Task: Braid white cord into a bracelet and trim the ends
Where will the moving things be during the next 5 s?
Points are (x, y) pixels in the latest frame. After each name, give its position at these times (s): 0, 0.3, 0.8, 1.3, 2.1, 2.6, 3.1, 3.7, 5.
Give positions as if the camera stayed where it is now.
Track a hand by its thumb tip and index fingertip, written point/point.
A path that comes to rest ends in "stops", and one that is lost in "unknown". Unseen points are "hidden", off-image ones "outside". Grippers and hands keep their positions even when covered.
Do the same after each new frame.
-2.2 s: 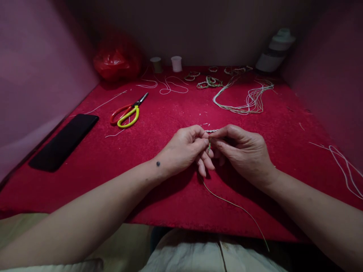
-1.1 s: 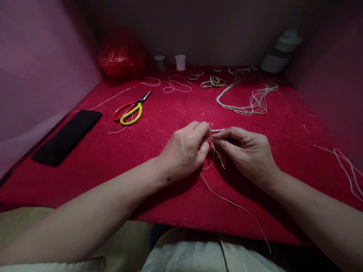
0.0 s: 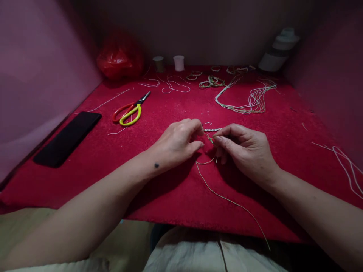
left hand: (200, 143)/(202, 139) (199, 140)/(203, 143) (205, 142)/(209, 146) (205, 137)/(213, 137) (203, 141)/(208, 142) (213, 136)/(211, 143) (209, 135)/(206, 135) (206, 134)/(203, 138) (218, 144)/(208, 143)
right hand: (214, 137)/(215, 142) (214, 137)/(216, 141) (209, 140)/(216, 140) (212, 140)/(215, 138) (213, 140)/(218, 134) (210, 143)/(217, 136) (208, 145)/(211, 140) (207, 143)/(217, 148) (217, 141)/(226, 147)

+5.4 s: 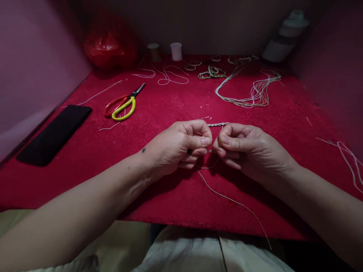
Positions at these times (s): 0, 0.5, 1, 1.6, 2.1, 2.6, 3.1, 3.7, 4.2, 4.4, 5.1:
red and yellow scissors: (126, 103) (126, 103) (126, 103) (126, 103) (126, 103) (126, 103) (126, 100) (169, 143) (176, 141) stops
small braided cord bracelet: (216, 144) (216, 134) (217, 134) (211, 135) (207, 139) (207, 144) (210, 136) (218, 124) stops
long single white cord: (221, 196) (224, 198) (224, 196) (216, 192) (217, 193) (213, 192) (214, 191) (209, 188) (214, 191) stops
left hand: (216, 146)/(207, 142) (219, 141)/(214, 139) (214, 144)/(219, 146) (215, 127)/(209, 134) (213, 121)/(209, 129) (201, 106)/(196, 118) (121, 112)/(118, 116) (163, 147)/(155, 153) (170, 144)/(163, 148) (171, 146)/(164, 149) (172, 148)/(164, 150)
right hand: (216, 140)/(228, 144) (217, 129)/(223, 134) (228, 123)/(229, 132) (209, 137)/(206, 130) (208, 147)/(204, 146) (209, 146)/(207, 148) (215, 140)/(209, 138) (224, 127)/(219, 125) (220, 132)/(217, 132) (220, 133)/(218, 132) (219, 132)/(218, 128)

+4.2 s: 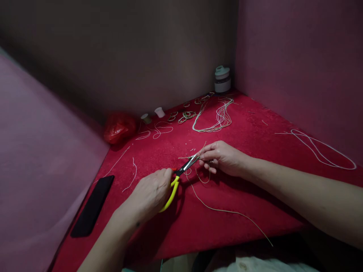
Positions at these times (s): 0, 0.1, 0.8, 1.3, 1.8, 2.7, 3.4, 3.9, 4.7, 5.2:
red and yellow scissors: (175, 178) (176, 179) (175, 180) (170, 181) (171, 185) (172, 187) (146, 166) stops
small braided cord bracelet: (199, 157) (200, 158) (199, 156) (199, 158) (201, 164) (204, 171) (197, 158) (198, 154) (197, 162) (200, 157)
left hand: (172, 182)/(169, 187) (173, 183)/(170, 188) (175, 184)/(170, 188) (170, 184)/(164, 192) (171, 184)/(166, 193) (169, 191)/(166, 194) (174, 166)/(174, 159) (195, 156)/(192, 162) (193, 163)/(197, 162) (193, 161)/(193, 165)
right hand: (201, 160)/(198, 161) (201, 161)/(198, 161) (200, 161)/(198, 158) (202, 160)/(196, 158) (203, 167)/(197, 167) (207, 174)/(199, 174) (198, 157)/(193, 150) (202, 157)/(193, 145) (197, 164)/(201, 168) (202, 158)/(203, 159)

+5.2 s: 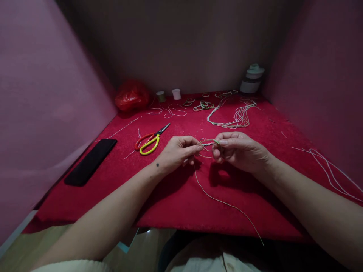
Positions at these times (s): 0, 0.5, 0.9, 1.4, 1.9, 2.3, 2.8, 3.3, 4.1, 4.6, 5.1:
small braided cord bracelet: (216, 143) (216, 144) (213, 146) (208, 153) (208, 151) (212, 149) (215, 145) (214, 146) (215, 149) (227, 139) (221, 142)
long single white cord: (214, 199) (210, 195) (211, 191) (215, 194) (212, 194) (206, 189) (201, 183) (200, 180) (188, 166) (162, 116) (167, 138)
left hand: (204, 147)/(202, 152) (194, 137)/(190, 144) (196, 151)/(197, 149) (211, 152)/(205, 160) (208, 149)/(204, 154) (194, 139)/(191, 144) (186, 133)/(184, 138) (187, 135)/(184, 139) (178, 130)/(176, 134) (148, 111)/(152, 115) (162, 125)/(164, 119)
right hand: (219, 144)/(218, 147) (219, 145)/(220, 148) (215, 148)/(215, 150) (206, 154)/(213, 160) (213, 154)/(215, 155) (214, 150)/(219, 154) (217, 146)/(222, 148) (219, 148)/(222, 151) (220, 150)/(219, 153) (229, 137)/(234, 141) (223, 140)/(225, 144)

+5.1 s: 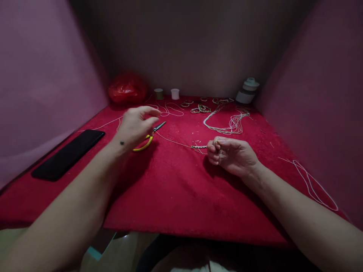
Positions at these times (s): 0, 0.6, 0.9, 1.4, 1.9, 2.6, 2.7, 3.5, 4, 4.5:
small braided cord bracelet: (217, 146) (202, 156) (203, 158) (201, 154) (204, 157) (202, 157) (202, 156) (198, 157) stops
long single white cord: (162, 136) (121, 132) stops
left hand: (159, 122)/(162, 116) (203, 152)/(202, 153) (204, 155)/(201, 156) (199, 150)/(193, 153) (201, 152)/(196, 155) (199, 155)/(194, 157) (199, 155)/(194, 156) (199, 150)/(194, 157) (198, 150)/(194, 156) (198, 155)/(193, 159)
right hand: (220, 144)/(222, 148) (204, 159)/(203, 160) (203, 157)/(204, 162) (204, 159)/(205, 158) (202, 153)/(205, 157) (213, 158)/(213, 160) (212, 153)/(211, 154) (200, 159)/(201, 162) (202, 159)/(201, 160) (202, 158)/(201, 159)

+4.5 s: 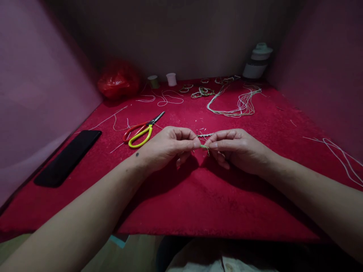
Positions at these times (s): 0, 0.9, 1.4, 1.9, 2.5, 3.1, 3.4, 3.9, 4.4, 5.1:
small braided cord bracelet: (204, 147) (204, 155) (210, 163) (212, 164) (213, 168) (212, 176) (209, 155) (207, 144) stops
left hand: (204, 145)/(198, 149) (209, 151)/(201, 158) (212, 157)/(204, 162) (209, 156)/(204, 161) (207, 167)/(208, 171) (202, 177)/(209, 181) (203, 159)/(206, 160) (212, 148)/(200, 153) (214, 152)/(204, 152) (202, 149)/(200, 147)
right hand: (208, 147)/(208, 148) (204, 152)/(211, 160) (208, 157)/(213, 161) (202, 159)/(215, 165) (210, 164)/(219, 171) (213, 174)/(216, 184) (211, 153)/(216, 163) (206, 138)/(213, 148) (206, 138)/(212, 147) (209, 148)/(208, 150)

